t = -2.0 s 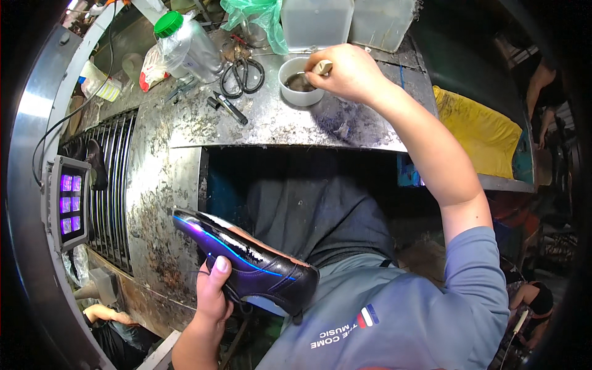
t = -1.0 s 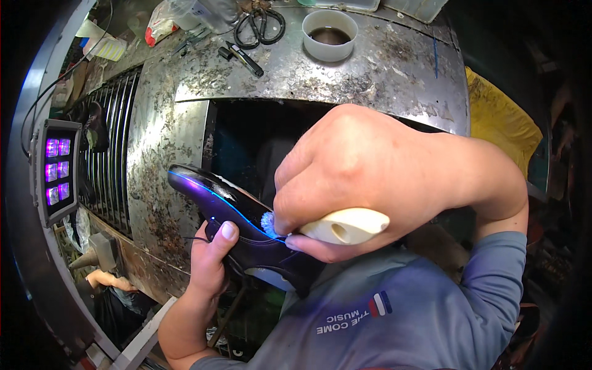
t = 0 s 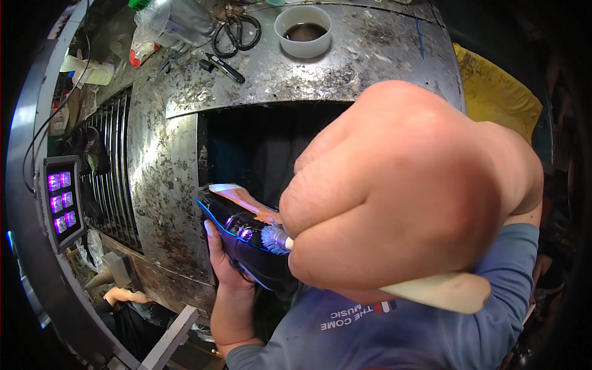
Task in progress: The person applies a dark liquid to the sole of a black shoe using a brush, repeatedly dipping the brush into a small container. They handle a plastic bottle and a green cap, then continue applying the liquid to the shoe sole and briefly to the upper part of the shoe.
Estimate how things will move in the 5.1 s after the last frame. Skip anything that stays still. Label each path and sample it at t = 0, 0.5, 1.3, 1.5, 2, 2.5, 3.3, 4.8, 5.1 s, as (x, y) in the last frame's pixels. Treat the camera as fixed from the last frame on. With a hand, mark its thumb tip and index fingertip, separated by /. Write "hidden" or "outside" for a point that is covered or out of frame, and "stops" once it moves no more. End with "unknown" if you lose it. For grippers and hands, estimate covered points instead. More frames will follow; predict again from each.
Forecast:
black shoe: (250, 240) (267, 236) (251, 223) (251, 224) (226, 246) (226, 259) (228, 258) (182, 234) (125, 199)
wooden-handled brush: (393, 282) (390, 94) (319, 19) (307, 18) (303, 249) (314, 246) (318, 229) (352, 106) (347, 114)
left hand: (202, 224)/(235, 197) (246, 212)/(291, 202) (276, 215)/(301, 193) (280, 210)/(300, 193) (284, 204)/(296, 201) (290, 206)/(299, 209) (288, 223)/(289, 240) (160, 242)/(169, 220) (119, 202)/(112, 199)
right hand: (354, 274)/(355, 255) (308, 135)/(299, 105) (310, 27)/(315, 18) (287, 35)/(282, 23) (252, 240)/(257, 223) (258, 245)/(254, 232) (282, 251)/(276, 241) (356, 122)/(344, 105) (354, 131)/(346, 114)

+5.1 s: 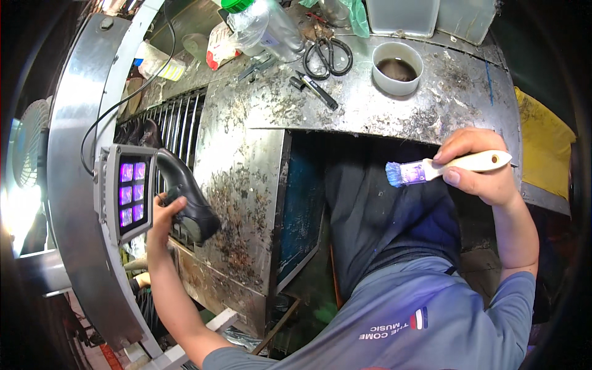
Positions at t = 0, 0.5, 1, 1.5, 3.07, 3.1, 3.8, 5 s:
black shoe: (188, 197) (178, 150) hidden hidden hidden hidden hidden hidden
wooden-handled brush: (448, 166) (469, 163) (518, 143) (515, 145) (502, 121) stops
silver bottle with label: (335, 12) (335, 12) hidden hidden hidden hidden (450, 209) hidden
green bottle cap: hidden outside outside outside hidden hidden hidden (378, 326)
green plastic bag: (350, 13) (350, 13) (350, 13) (350, 13) outside outside (440, 236) (442, 246)
left hand: (182, 199)/(172, 193) (177, 137)/(170, 136) (194, 161)/(177, 162) (252, 173)/(230, 157) unknown
right hand: (446, 179)/(441, 162) (456, 172)/(452, 158) (501, 149)/(509, 139) (498, 154)/(511, 133) (497, 136)/(510, 122) (498, 136)/(511, 122) (436, 285)/(472, 212) (407, 277)/(386, 244)

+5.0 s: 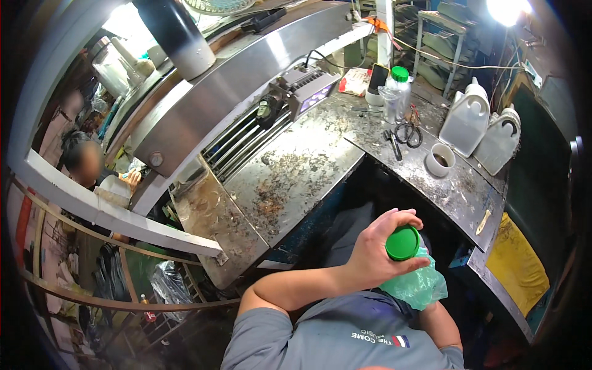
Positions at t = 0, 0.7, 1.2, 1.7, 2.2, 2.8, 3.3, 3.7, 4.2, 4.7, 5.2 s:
silver bottle with label: hidden hidden hidden (390, 233) (396, 234) (396, 230) (377, 245) (390, 238) (461, 192) (468, 178) (470, 170)
green bottle cap: (402, 243) (400, 249) (400, 231) (387, 219) (392, 217) (368, 243) hidden hidden hidden hidden hidden
green plastic bag: (414, 282) (409, 287) (405, 273) (386, 271) (389, 268) (396, 251) (341, 206) (321, 182) (333, 218) (340, 243) (341, 240)
left hand: (422, 266)/(421, 220) (405, 286)/(427, 212) (409, 254)/(422, 205) (395, 243)/(393, 195) (396, 238)/(401, 200) (384, 257)/(394, 236) (322, 158)/(325, 156) (290, 154)/(292, 149) (309, 192)/(307, 187) (324, 214)/(329, 213) (321, 211)/(324, 212)
right hand: (402, 260)/(393, 239) (402, 236)/(388, 235) (400, 245)/(390, 232) (389, 257)/(401, 233) (392, 258)/(406, 231) (397, 247)/(412, 225) (375, 271)/(397, 232) (384, 268)/(407, 232) (453, 221)/(482, 196) (474, 204)/(482, 174) (486, 187)/(482, 163)

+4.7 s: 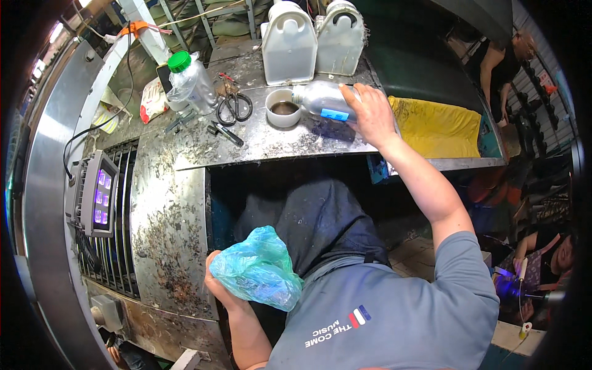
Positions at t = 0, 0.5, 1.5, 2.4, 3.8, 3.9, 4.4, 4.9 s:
silver bottle with label: (328, 101) (325, 93) (326, 92) (322, 96) (326, 158) (323, 162) (323, 165) (311, 179)
green bottle cap: hidden hidden (228, 277) (146, 299) (145, 264) (145, 253) hidden hidden
green plastic bag: (259, 270) (256, 271) (269, 273) (181, 262) (173, 226) (173, 226) (185, 224) (186, 264)
left hand: (222, 259)/(225, 254) (217, 261)/(220, 258) (247, 261)/(237, 258) (158, 278)/(139, 279) (150, 250)/(144, 251) (152, 237)/(141, 243) (173, 212)/(157, 217) (166, 272)/(159, 269)
right hand: (354, 118)/(342, 87) (355, 95)/(334, 76) (353, 107)/(339, 75) (326, 132)/(345, 87) (334, 198)/(346, 141) (331, 200)/(341, 144) (332, 201)/(337, 150) (326, 214)/(322, 160)

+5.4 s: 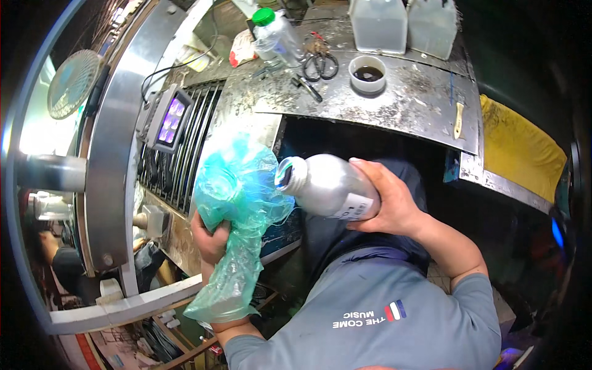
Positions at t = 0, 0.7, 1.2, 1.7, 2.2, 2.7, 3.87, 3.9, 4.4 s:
silver bottle with label: (331, 188) (329, 195) (240, 195) (221, 198) (222, 198) (222, 198) hidden hidden hidden
green bottle cap: hidden hidden (190, 223) (179, 215) (178, 214) (182, 216) (166, 225) (159, 219) (175, 196)
green plastic bag: (237, 208) (270, 207) (210, 207) (182, 188) (186, 194) (194, 200) (139, 220) (139, 220) (200, 215)
left hand: (227, 220)/(222, 201) (235, 195)/(265, 188) (211, 217)/(188, 194) (194, 206)/(171, 185) (196, 207)/(174, 185) (199, 211)/(181, 193) (151, 240)/(149, 212) (150, 226)/(148, 209) (208, 188)/(188, 177)
right hand: (354, 224)/(353, 160) (349, 223)/(350, 169) (266, 214)/(251, 171) (226, 216)/(212, 182) (186, 179)/(197, 175) (203, 178)/(213, 176) (181, 239)/(153, 217) (173, 232)/(147, 208) (184, 199)/(168, 191)

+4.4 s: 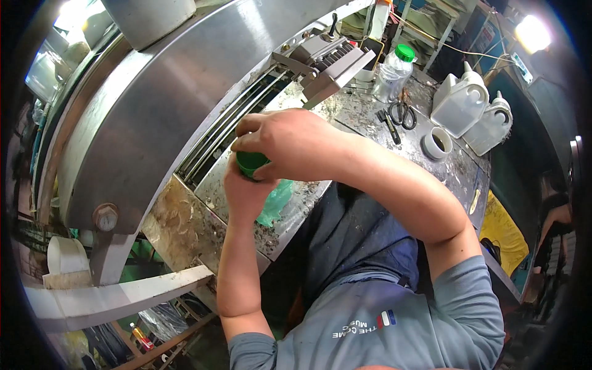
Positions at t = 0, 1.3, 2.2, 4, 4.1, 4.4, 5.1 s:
green bottle cap: (252, 161) hidden hidden hidden hidden (464, 240) (489, 239)
green plastic bag: (275, 202) (259, 204) (252, 208) (389, 246) (392, 248) (411, 252) (428, 274)
left hand: (278, 172)/(254, 146) (239, 164)/(226, 143) (236, 171)/(213, 146) (378, 224)/(378, 191) (382, 225)/(382, 192) (403, 226)/(407, 195) (416, 244)/(422, 212)
right hand: (266, 172)/(241, 150) (229, 161)/(236, 152) (221, 173)/(225, 155) (469, 251)/(471, 222) (472, 250)/(474, 222) (467, 231)/(468, 220) (488, 241)/(488, 229)

